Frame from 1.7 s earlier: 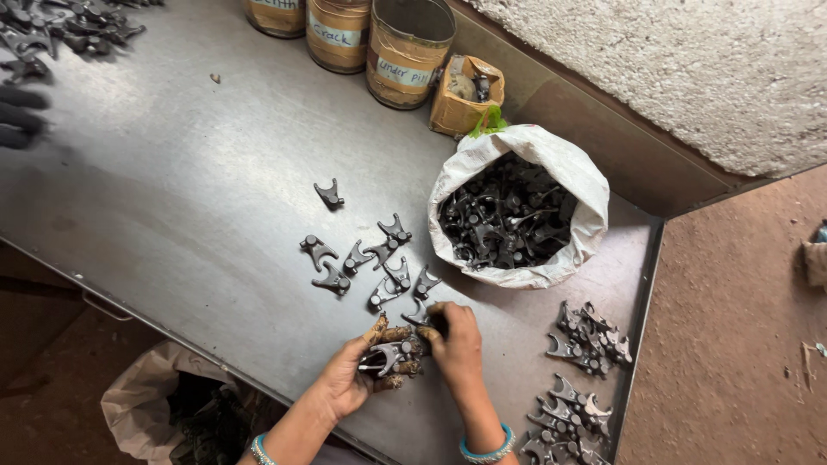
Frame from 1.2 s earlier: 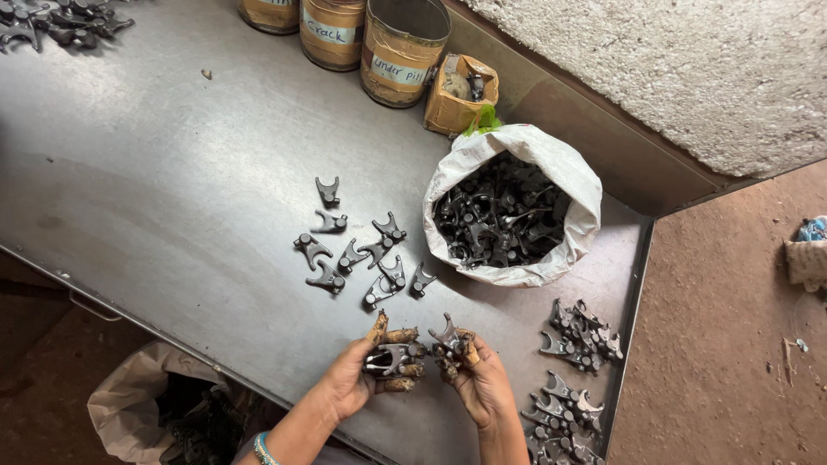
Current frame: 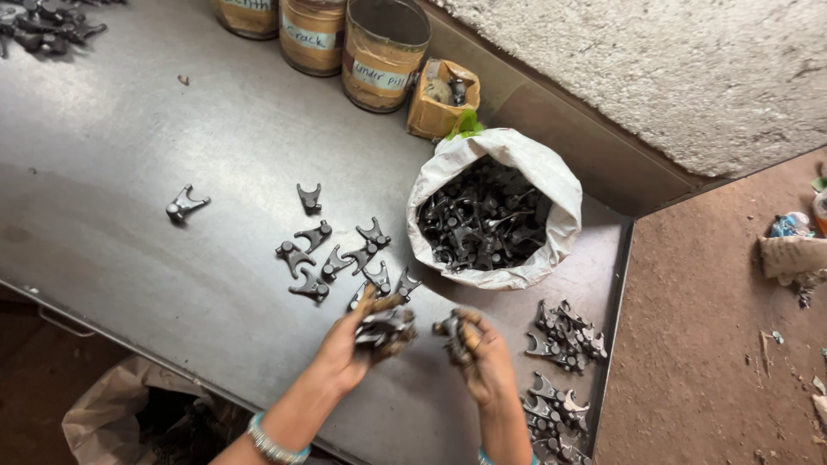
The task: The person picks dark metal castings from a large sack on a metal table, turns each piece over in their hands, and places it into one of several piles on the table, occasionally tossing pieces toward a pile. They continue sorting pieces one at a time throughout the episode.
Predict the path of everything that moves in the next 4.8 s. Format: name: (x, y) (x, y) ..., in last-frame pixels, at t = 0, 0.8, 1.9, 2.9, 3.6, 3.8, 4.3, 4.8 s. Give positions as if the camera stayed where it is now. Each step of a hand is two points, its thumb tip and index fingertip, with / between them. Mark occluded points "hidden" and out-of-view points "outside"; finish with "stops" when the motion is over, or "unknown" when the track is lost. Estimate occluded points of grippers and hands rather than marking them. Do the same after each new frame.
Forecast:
forked metal casting: (406, 285) (402, 292) (446, 366) (419, 374) (369, 324) (349, 345) hidden hidden
forked metal casting: hidden hidden (421, 321) (421, 321) (418, 321) (431, 347) (440, 349) (427, 368)
left hand: (367, 292)/(396, 299) (258, 241)/(187, 189) (381, 359)/(386, 295) (399, 365)/(402, 366) (350, 323)/(366, 316) (340, 315)/(357, 310) (378, 342)/(380, 326) (404, 362)/(400, 366)
right hand: (467, 324)/(462, 310) (381, 310)/(401, 284) (462, 370)/(459, 365) (419, 391)/(448, 366) (411, 339)/(425, 316) (421, 356)/(434, 340) (438, 359)/(454, 344) (445, 368)/(439, 356)

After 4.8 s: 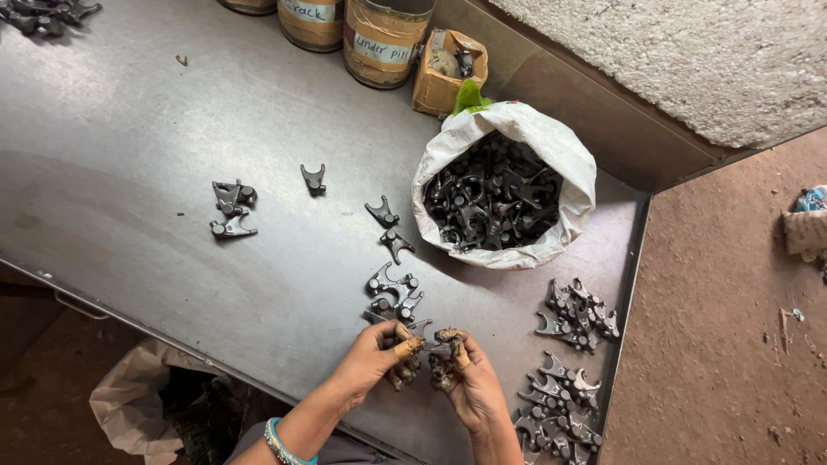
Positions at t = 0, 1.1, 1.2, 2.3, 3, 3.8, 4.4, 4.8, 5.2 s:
forked metal casting: hidden hidden hidden (424, 321) (466, 343) hidden hidden hidden hidden
bunch of forked metal castings: hidden (360, 342) (364, 343) (359, 347) (390, 357) (360, 356) (383, 368) (358, 356) (380, 362)
forked metal casting: hidden hidden hidden hidden (416, 318) (416, 318) (418, 319) (434, 320) (440, 335)
left hand: (413, 341)/(409, 346) (380, 338)/(367, 318) (384, 338)/(371, 319) (378, 330)/(382, 313) (402, 336)/(408, 327) (357, 328)/(373, 322) (381, 334)/(397, 339) (352, 319)/(372, 318) (380, 336)/(394, 327)
right hand: (455, 347)/(449, 336) (417, 369)/(431, 357) (423, 365)/(438, 357) (427, 331)/(434, 316) (489, 347)/(482, 345) (444, 351)/(449, 341) (435, 332)/(437, 321) (426, 329)/(439, 310) (450, 333)/(445, 315)

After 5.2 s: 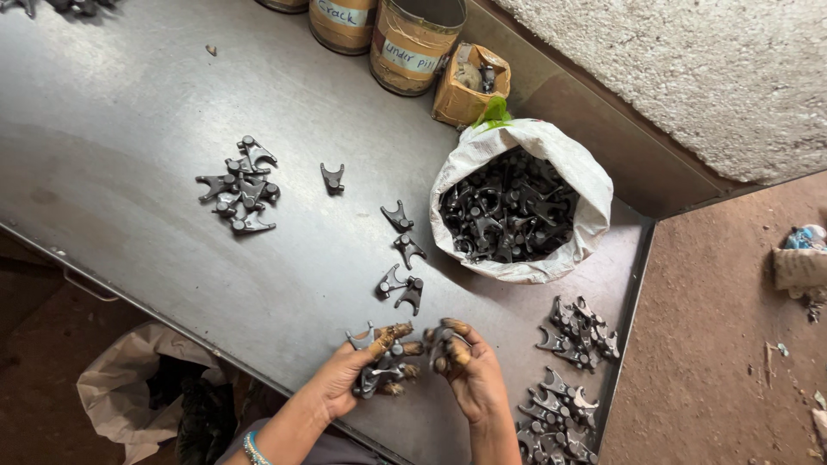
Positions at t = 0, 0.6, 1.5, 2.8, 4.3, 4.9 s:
bunch of forked metal castings: (379, 366) (362, 353) hidden hidden hidden hidden
forked metal casting: (410, 294) (413, 317) hidden hidden hidden hidden
heap of forked metal castings: (242, 190) (242, 190) (242, 190) (307, 196) (400, 301) (395, 297)
forked metal casting: hidden hidden hidden hidden (457, 357) (376, 356)
left hand: (381, 340)/(395, 332) (353, 333)/(373, 325) (542, 208)/(523, 173) (300, 253)/(306, 156) (385, 344)/(364, 265) (382, 322)/(401, 334)
right hand: (450, 342)/(446, 323) (423, 333)/(433, 309) (563, 238)/(575, 222) (344, 233)/(343, 192) (471, 364)/(468, 345) (438, 319)/(446, 288)

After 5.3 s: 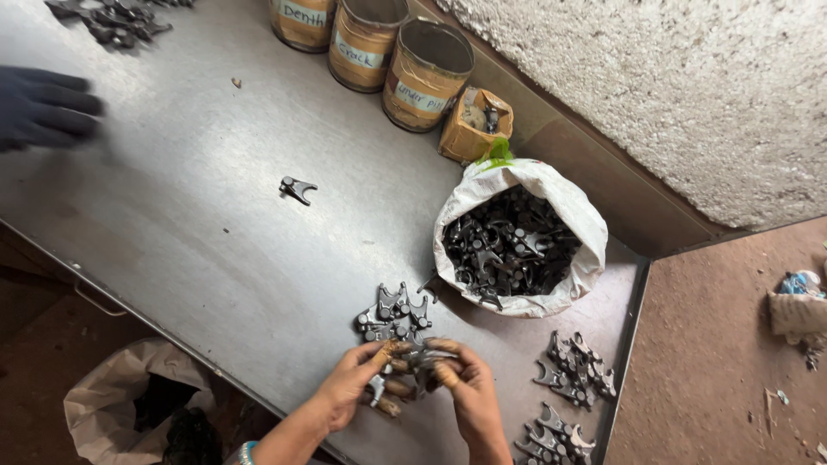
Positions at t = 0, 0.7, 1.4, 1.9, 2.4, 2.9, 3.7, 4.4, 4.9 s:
forked metal casting: (297, 190) (296, 190) (358, 264) hidden hidden hidden hidden hidden hidden
forked metal casting: hidden (449, 319) (449, 377) (436, 387) (362, 393) hidden hidden hidden hidden
forked metal casting: hidden hidden hidden hidden (430, 335) (399, 383) hidden hidden hidden
bunch of forked metal castings: hidden hidden hidden hidden hidden hidden (374, 409) (362, 390) (384, 406)
forked metal casting: hidden hidden hidden hidden hidden hidden (423, 354) (441, 359) hidden
left hand: (383, 347)/(398, 350) (306, 195)/(272, 163) (373, 267)/(370, 254) (382, 351)/(386, 343) (365, 370)/(377, 365) (381, 360)/(404, 364) (386, 384)/(396, 384) (356, 355)/(373, 356) (382, 374)/(393, 369)
right hand: (434, 364)/(432, 343) (443, 327)/(455, 306) (462, 388)/(468, 381) (459, 388)/(452, 384) (435, 348)/(432, 321) (419, 380)/(422, 355) (446, 383)/(450, 365) (451, 371)/(453, 358) (426, 383)/(426, 373)

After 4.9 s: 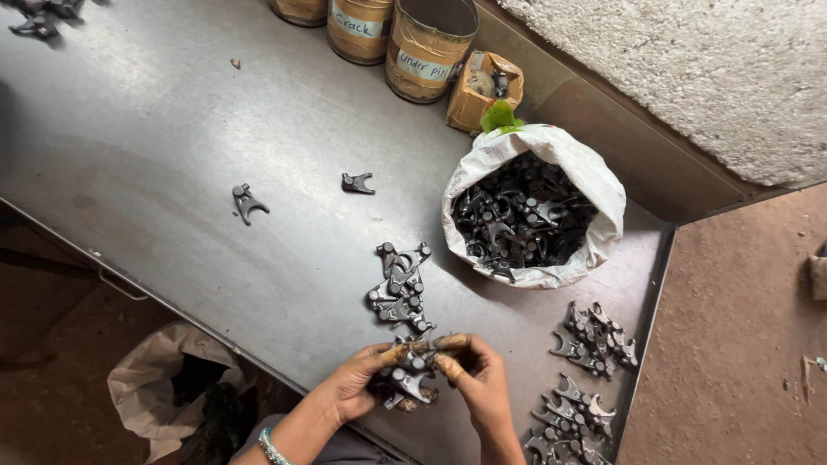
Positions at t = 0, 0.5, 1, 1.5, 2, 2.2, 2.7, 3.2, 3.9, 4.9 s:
heap of forked metal castings: (401, 285) (401, 285) (401, 285) (401, 285) (401, 284) (408, 291) (427, 303) (427, 303) hidden hidden
bunch of forked metal castings: (403, 380) (361, 348) (439, 307) hidden hidden hidden hidden hidden hidden hidden
forked metal casting: (421, 324) (424, 341) (486, 319) hidden hidden hidden hidden hidden hidden hidden
forked metal casting: hidden hidden hidden hidden (421, 322) (446, 339) (452, 349) (383, 330) (383, 344) (388, 339)
left hand: (399, 350)/(411, 344) (350, 322)/(364, 316) (435, 274)/(445, 279) (529, 213)/(523, 201) (365, 303)/(376, 237) (377, 312)/(387, 249) (426, 330)/(426, 323) (380, 316)/(388, 311) (396, 316)/(411, 316) (392, 313)/(411, 312)
right hand: (443, 357)/(442, 347) (423, 359)/(422, 338) (499, 313)/(501, 295) (545, 235)/(564, 217) (412, 333)/(428, 319) (453, 339)/(459, 333) (465, 359)/(463, 350) (448, 346)/(459, 327) (475, 337)/(482, 323) (464, 333)/(456, 318)

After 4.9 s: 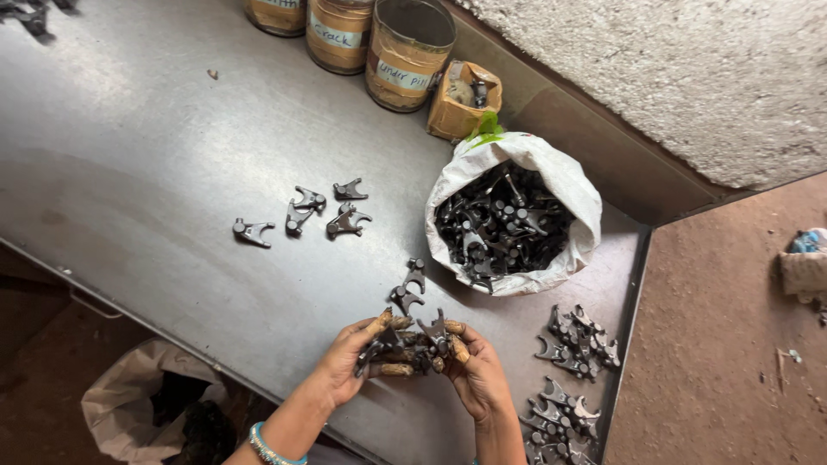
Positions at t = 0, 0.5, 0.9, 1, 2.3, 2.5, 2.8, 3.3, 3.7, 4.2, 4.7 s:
white sack of castings: (512, 214) (512, 214) (512, 214) (512, 214) (512, 214) (509, 217) (488, 219) (480, 244) (549, 164) (533, 201) (546, 202)
forked metal casting: (375, 349) (335, 323) (352, 337) (354, 337) hidden hidden hidden hidden hidden hidden hidden
left hand: (378, 322)/(397, 320) (322, 293)/(348, 291) (343, 304)/(368, 308) (346, 306)/(370, 310) (525, 210)/(531, 187) (502, 200)/(500, 177) (448, 195)/(414, 173) (432, 212)/(429, 216) (492, 58)/(498, 72) (476, 138)/(478, 141) (322, 247)/(306, 164)
right hand: (450, 340)/(443, 325) (385, 347)/(386, 316) (433, 327)/(433, 314) (431, 338)/(433, 321) (543, 233)/(553, 219) (549, 255)/(572, 244) (496, 255)/(494, 260) (492, 283)/(500, 272) (608, 188)/(599, 177) (573, 251)/(565, 251) (575, 299)/(586, 302)

